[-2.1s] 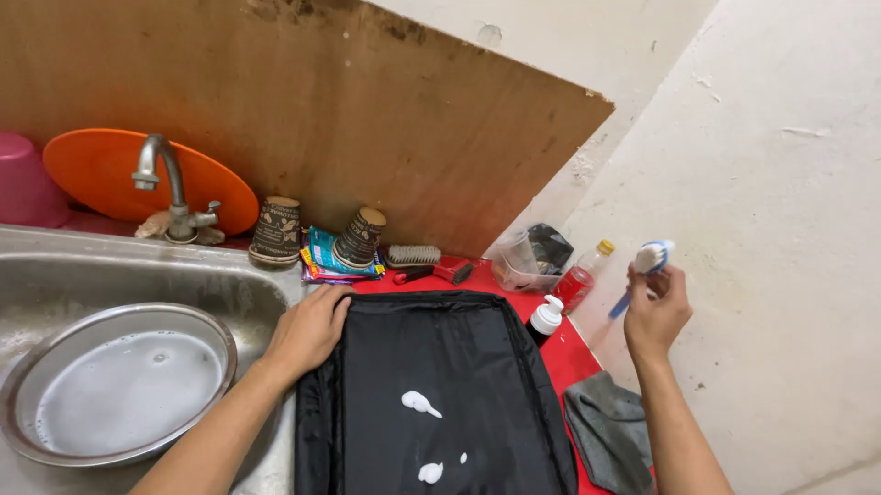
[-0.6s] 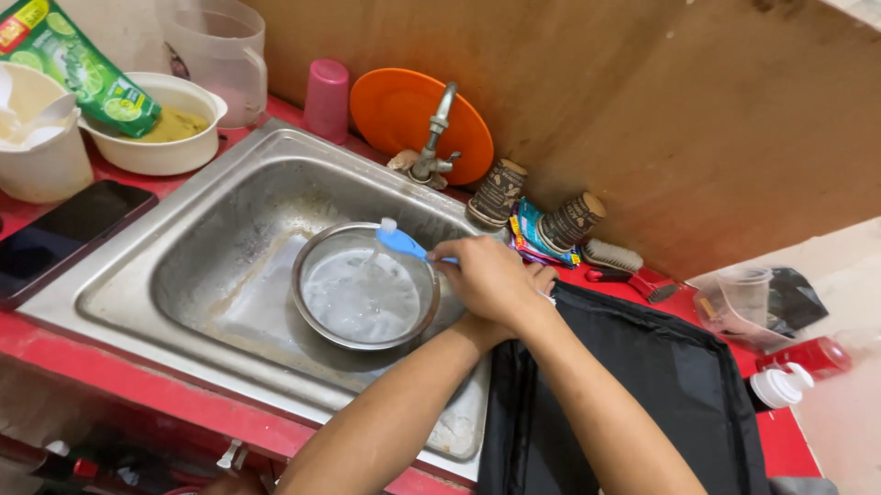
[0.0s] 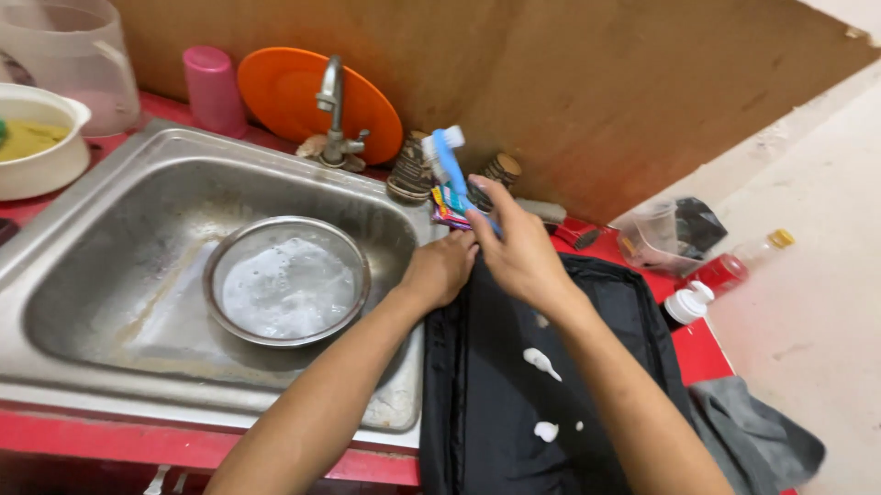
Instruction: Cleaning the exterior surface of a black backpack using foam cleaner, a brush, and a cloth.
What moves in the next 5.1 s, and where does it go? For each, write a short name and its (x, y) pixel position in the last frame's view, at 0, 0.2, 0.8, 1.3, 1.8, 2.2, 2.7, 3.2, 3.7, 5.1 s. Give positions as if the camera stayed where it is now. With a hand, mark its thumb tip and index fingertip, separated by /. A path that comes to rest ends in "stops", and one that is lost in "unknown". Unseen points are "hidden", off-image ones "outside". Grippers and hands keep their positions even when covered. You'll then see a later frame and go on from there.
blue long-handled brush: (461, 190) (573, 229) (608, 361) (575, 376) (625, 282) (571, 317) (585, 272) (564, 394) (640, 380) (562, 357)
black backpack: (551, 382) (552, 383) (539, 371) (541, 374) (546, 378) (548, 373) (545, 380) (544, 387) (540, 402) (547, 391)
right hand: (468, 216)/(468, 182) (564, 246)/(559, 215) (572, 392)/(545, 369) (546, 428)/(524, 422) (566, 307)/(567, 299) (526, 357)/(539, 352) (535, 300)/(550, 298) (525, 453)/(542, 445) (583, 403)/(593, 403) (515, 389)/(532, 391)

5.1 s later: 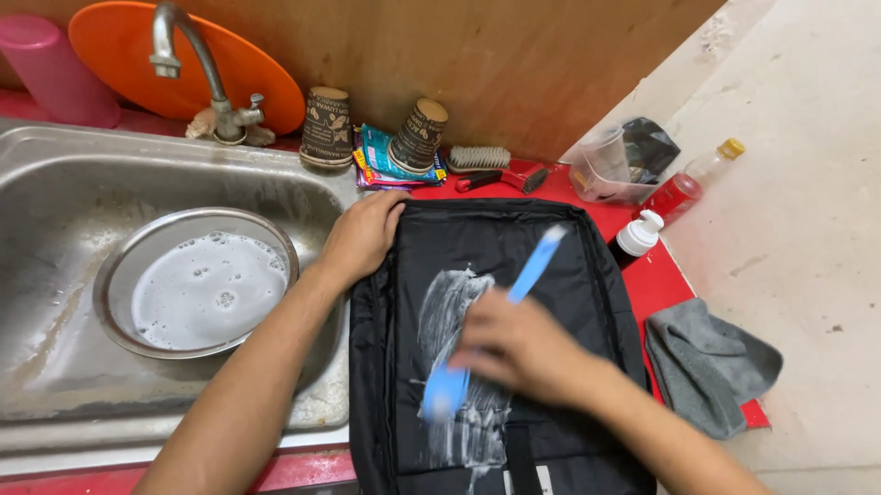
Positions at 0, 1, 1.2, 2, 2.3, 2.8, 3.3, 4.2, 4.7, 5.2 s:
blue long-handled brush: (496, 319) (508, 298) (494, 381) (575, 318) (558, 306) (539, 333) (574, 262) (531, 267) (510, 332) (563, 267)
right hand: (447, 363)/(468, 360) (460, 340)/(473, 331) (438, 464)/(460, 443) (521, 343)/(536, 342) (506, 330)/(521, 331) (484, 363)/(502, 361) (521, 272)/(536, 274) (474, 295)/(495, 290) (451, 372)/(477, 368) (508, 284)/(527, 282)

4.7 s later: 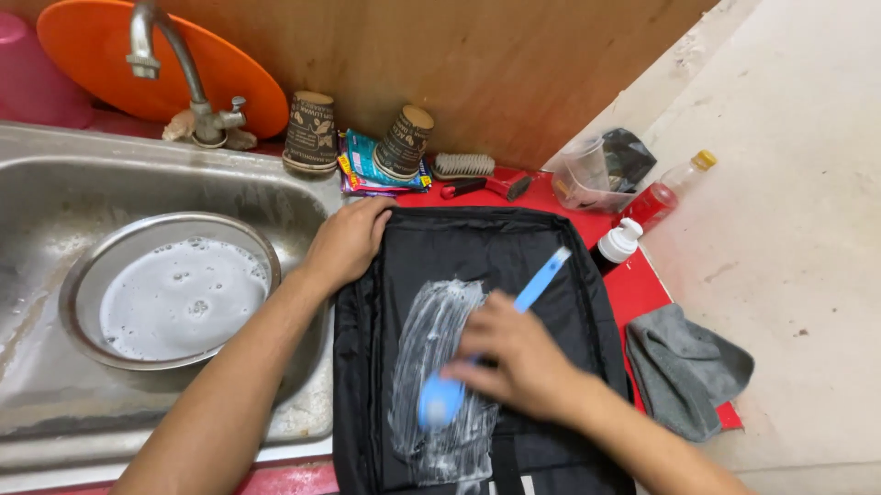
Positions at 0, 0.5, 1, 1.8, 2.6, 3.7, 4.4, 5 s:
blue long-handled brush: (498, 333) (548, 268) (488, 307) (511, 264) (517, 248) (523, 256) (520, 260) (520, 263)
black backpack: (482, 357) (481, 366) (477, 356) (475, 312) (476, 317) (490, 362) (491, 345) (491, 345)
left hand: (384, 213)/(397, 206) (384, 215)/(393, 206) (386, 215)/(397, 207) (434, 228)/(440, 208) (425, 237)/(440, 235) (363, 290)/(384, 269) outside outside
right hand: (440, 374)/(465, 369) (495, 286)/(513, 284) (437, 366)/(467, 345) (455, 309)/(482, 289) (466, 281)/(485, 269) (473, 280)/(491, 276) (472, 285)/(489, 284) (470, 289)/(488, 285)

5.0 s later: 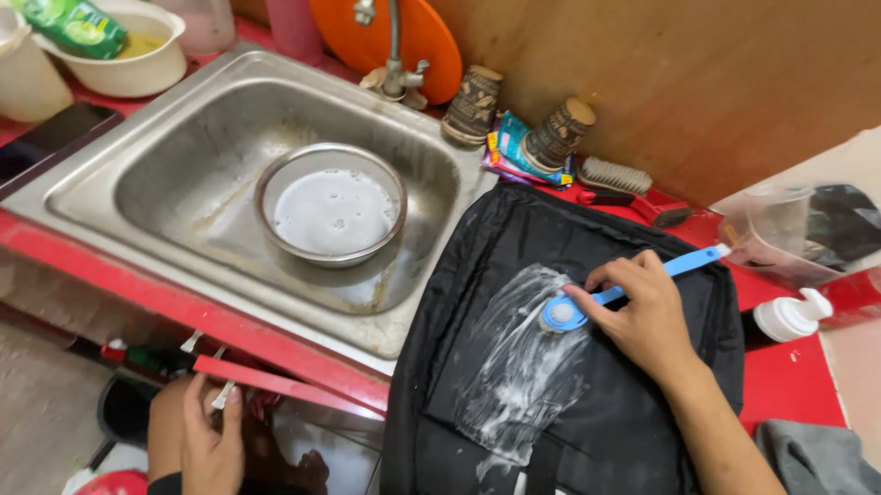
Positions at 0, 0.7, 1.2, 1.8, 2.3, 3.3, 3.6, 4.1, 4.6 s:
blue long-handled brush: (636, 285) (631, 282) (614, 287) (612, 298) (648, 334) (584, 279) (561, 274) (574, 192) (566, 196)
grey cloth: (815, 461) (815, 461) (815, 461) (815, 461) (815, 461) (815, 461) (815, 461) (815, 461) (801, 482)
red cabinet door with metal handle: (289, 395) (307, 409) hidden hidden hidden hidden hidden hidden hidden
left hand: (232, 395)/(205, 371) (235, 408)/(188, 388) (550, 220)/(560, 203) (546, 209)/(555, 200) (547, 215)/(551, 206) (544, 216)/(550, 212) (537, 216)/(547, 213) stops
right hand: (568, 291)/(590, 295) (566, 291)/(587, 293) (544, 300)/(571, 300) (538, 317)/(564, 310) (567, 356)/(596, 344) (506, 307)/(539, 306) (481, 303)/(523, 289) (536, 180)/(547, 195) (814, 449)/outside

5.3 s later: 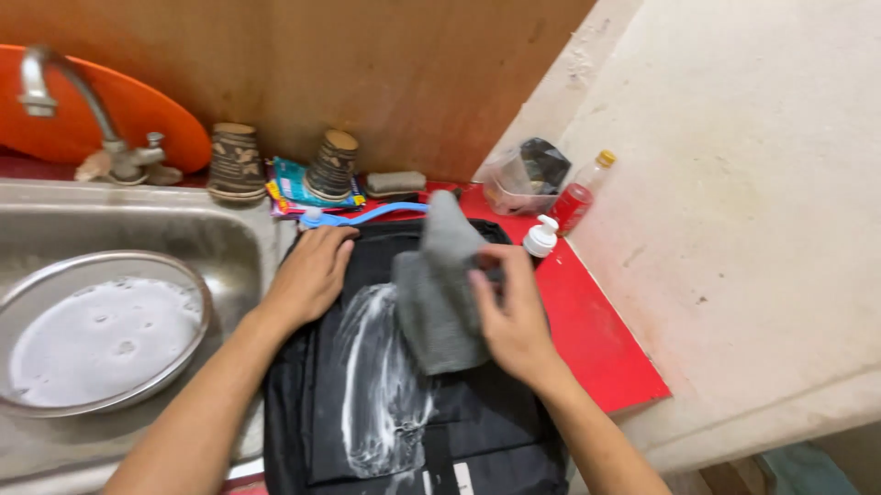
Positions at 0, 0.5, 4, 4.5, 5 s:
grey cloth: (443, 292) (348, 391) (370, 358) (378, 351) (387, 400)
black backpack: (413, 364) (420, 360) (410, 393) (416, 361) (412, 340)
right hand: (476, 275)/(479, 256) (341, 435)/(334, 366) unknown

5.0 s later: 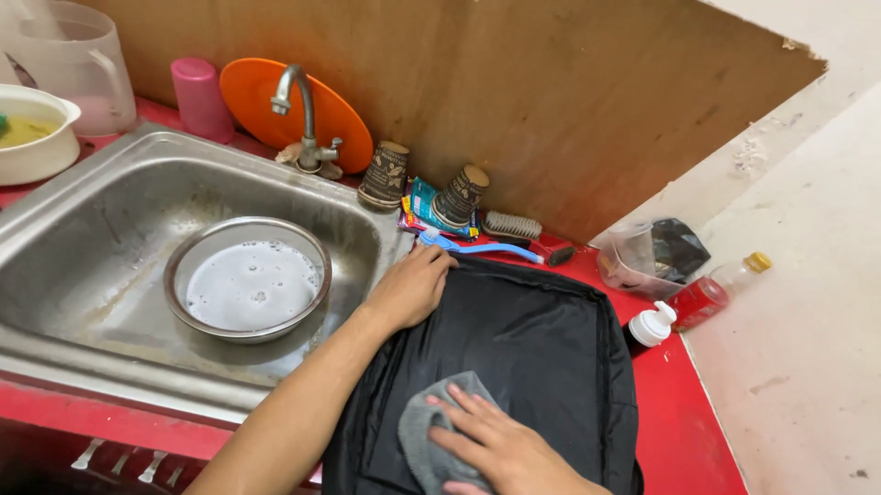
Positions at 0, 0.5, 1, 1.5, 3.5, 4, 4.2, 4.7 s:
grey cloth: (446, 435) (452, 414) (505, 373) (574, 472) hidden (492, 380) (544, 402) (690, 463)
black backpack: (489, 385) (490, 390) (483, 402) (484, 394) (527, 294) (482, 381) (484, 389) (480, 408)
left hand: (446, 274)/(453, 267) (448, 274)/(454, 266) (448, 275)/(455, 269) (447, 276)/(453, 267) (479, 248)/(476, 246) (457, 266)/(449, 263) (455, 264)/(448, 262) (452, 270)/(446, 266)
right hand: (449, 474)/(436, 424) (449, 428)/(438, 390) (509, 372)/(501, 338) (609, 486)/(588, 455) unknown

